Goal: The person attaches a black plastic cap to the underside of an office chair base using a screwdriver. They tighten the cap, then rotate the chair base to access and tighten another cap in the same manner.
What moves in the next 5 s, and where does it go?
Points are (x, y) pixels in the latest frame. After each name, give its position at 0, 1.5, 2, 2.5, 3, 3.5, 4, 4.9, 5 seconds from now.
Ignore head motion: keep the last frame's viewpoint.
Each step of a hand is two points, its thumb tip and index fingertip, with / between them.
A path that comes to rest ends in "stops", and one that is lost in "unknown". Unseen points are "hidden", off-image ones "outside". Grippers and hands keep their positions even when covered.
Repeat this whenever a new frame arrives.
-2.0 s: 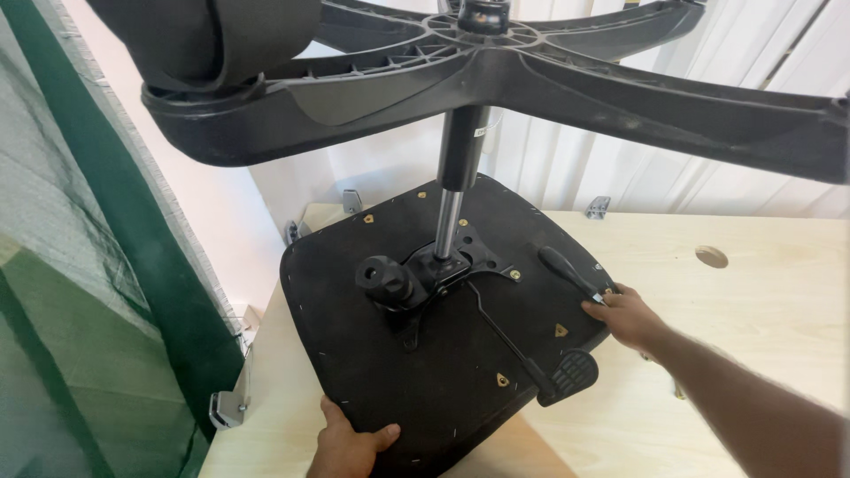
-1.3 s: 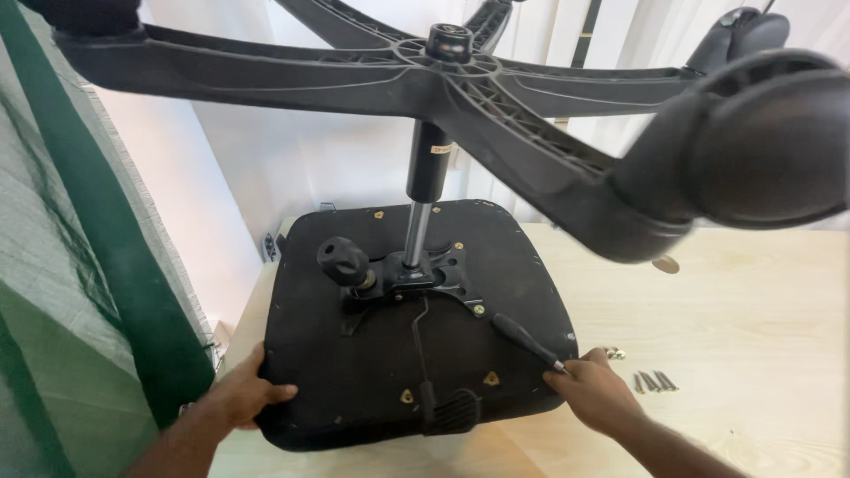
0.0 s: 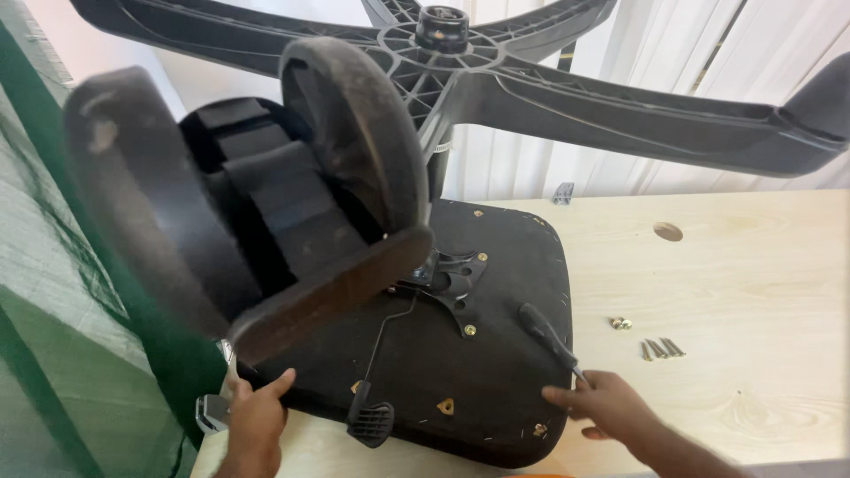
black office chair: (428, 246) (450, 234) (438, 228) (415, 187) stops
black-handled screwdriver: (555, 345) (592, 299) (585, 282) (508, 273) (465, 248) (454, 243) (457, 251) (452, 258) (451, 257)
brass screw: (470, 329) (470, 329) (470, 329) (470, 329) (470, 329) (470, 329) (470, 329) (442, 312) (442, 311)
left hand: (290, 373)/(231, 386) (325, 369)/(348, 372) (427, 391)/(352, 387) (443, 371)/(414, 344) (456, 231)/(452, 199) (450, 228)/(457, 191) (450, 240)/(465, 208) (448, 245)/(459, 216) (446, 245)/(458, 216)
right hand: (551, 390)/(565, 398) (575, 335)/(584, 339) (565, 325)/(572, 328) (527, 298)/(521, 314) (489, 267)/(469, 271) (454, 269)/(455, 260) (448, 283)/(459, 271) (446, 287)/(450, 272) (446, 287)/(449, 270)

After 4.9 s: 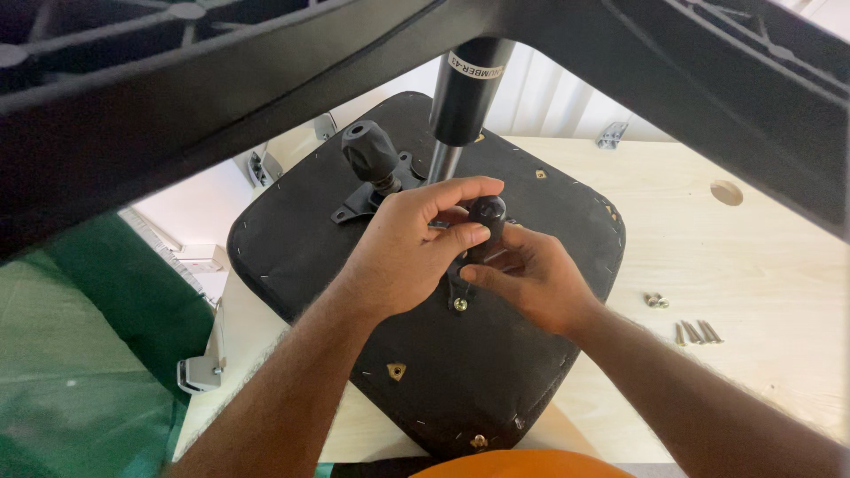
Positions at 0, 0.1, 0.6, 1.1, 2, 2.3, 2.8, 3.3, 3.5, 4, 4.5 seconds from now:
left hand: (480, 231)/(499, 189) (478, 230)/(497, 188) (481, 230)/(500, 191) (484, 227)/(490, 185) (492, 220)/(510, 184) (497, 228)/(500, 191) (501, 221)/(495, 165) (488, 218)/(509, 185) (489, 224)/(507, 192) (498, 233)/(505, 202) (492, 217)/(501, 174)
right hand: (468, 277)/(471, 254) (467, 277)/(471, 250) (461, 260)/(477, 215) (467, 249)/(474, 216) (477, 251)/(467, 216) (475, 248)/(481, 203) (482, 243)/(492, 212) (489, 243)/(483, 214) (487, 249)/(485, 209) (477, 255)/(495, 207) (485, 247)/(485, 208)

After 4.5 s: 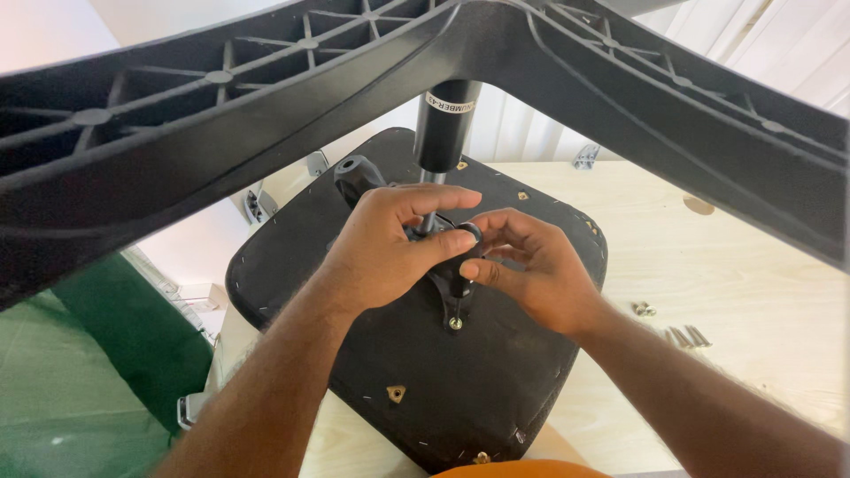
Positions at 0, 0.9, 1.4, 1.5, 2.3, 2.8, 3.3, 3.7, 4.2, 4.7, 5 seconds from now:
left hand: (471, 242)/(477, 203) (479, 251)/(484, 219) (481, 248)/(476, 194) (480, 248)/(476, 190) (472, 253)/(484, 218) (480, 255)/(480, 215) (473, 246)/(487, 206) (475, 248)/(486, 222) (486, 262)/(481, 230) (480, 255)/(481, 213) (471, 260)/(488, 232)
right hand: (467, 271)/(465, 234) (463, 280)/(473, 220) (463, 273)/(472, 238) (464, 273)/(469, 237) (469, 280)/(470, 226) (459, 279)/(472, 238) (467, 269)/(461, 232) (466, 275)/(465, 233) (455, 286)/(468, 236) (460, 282)/(462, 246) (465, 282)/(460, 255)

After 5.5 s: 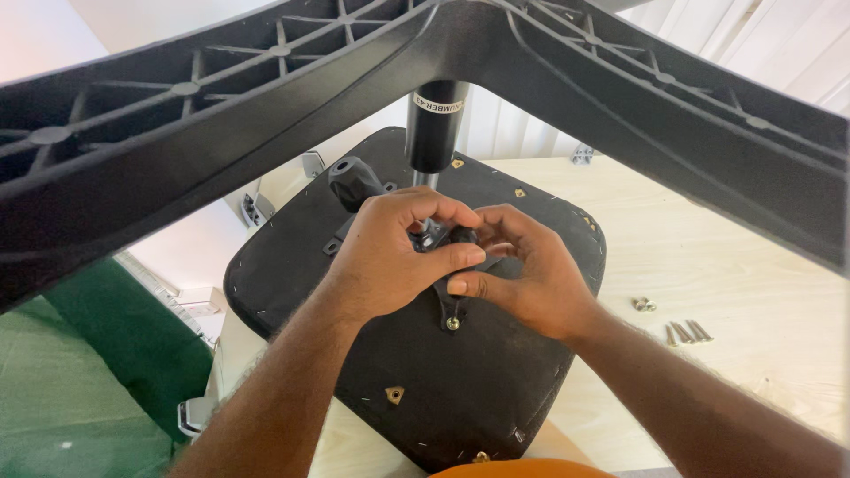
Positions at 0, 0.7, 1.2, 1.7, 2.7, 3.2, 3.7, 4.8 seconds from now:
left hand: (477, 257)/(474, 228) (469, 255)/(471, 214) (463, 260)/(478, 229) (468, 261)/(467, 228) (459, 258)/(473, 207) (469, 263)/(472, 226) (480, 266)/(474, 227) (465, 260)/(468, 223)
right hand: (452, 287)/(458, 227) (458, 273)/(450, 241) (462, 285)/(455, 251) (456, 291)/(457, 229) (458, 285)/(459, 246) (458, 290)/(468, 230) (449, 287)/(463, 242) (448, 289)/(460, 227)

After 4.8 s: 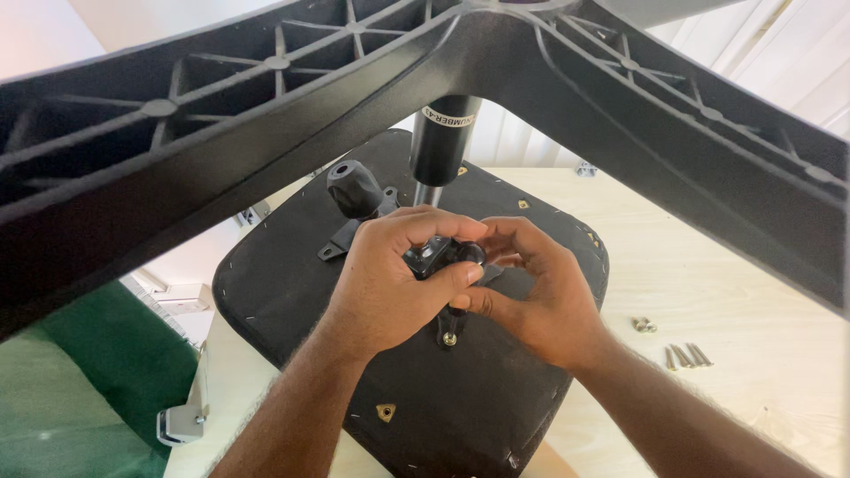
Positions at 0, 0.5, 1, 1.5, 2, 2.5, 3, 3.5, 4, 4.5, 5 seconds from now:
left hand: (474, 273)/(481, 236) (474, 275)/(476, 226) (458, 268)/(474, 224) (472, 274)/(480, 234) (475, 275)/(478, 217) (457, 272)/(483, 214) (475, 281)/(482, 227) (473, 281)/(475, 214) (458, 271)/(475, 223) (472, 280)/(478, 228) (472, 279)/(476, 207)
right hand: (455, 302)/(470, 237) (455, 292)/(467, 247) (459, 295)/(455, 254) (455, 302)/(466, 239) (453, 299)/(462, 254) (453, 303)/(449, 263) (448, 315)/(463, 248) (454, 296)/(457, 259) (460, 295)/(454, 254) (454, 309)/(466, 257) (454, 298)/(459, 257)

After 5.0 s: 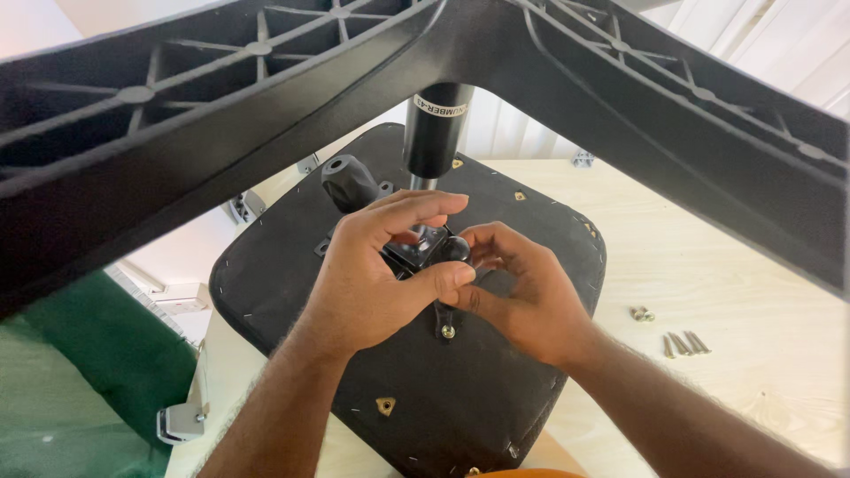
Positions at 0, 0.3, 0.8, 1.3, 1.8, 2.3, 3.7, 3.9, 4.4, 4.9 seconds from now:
left hand: (462, 275)/(463, 201) (444, 264)/(465, 207) (456, 271)/(460, 218) (464, 275)/(463, 219) (445, 268)/(463, 225) (460, 272)/(467, 231) (450, 268)/(462, 223) (456, 270)/(465, 223) (466, 279)/(463, 215) (445, 267)/(464, 207)
right hand: (445, 295)/(450, 252) (446, 293)/(437, 246) (442, 303)/(446, 244) (440, 297)/(446, 250) (444, 296)/(439, 262) (442, 303)/(454, 228) (449, 297)/(451, 238) (444, 303)/(449, 239) (443, 296)/(450, 248) (447, 288)/(442, 254)

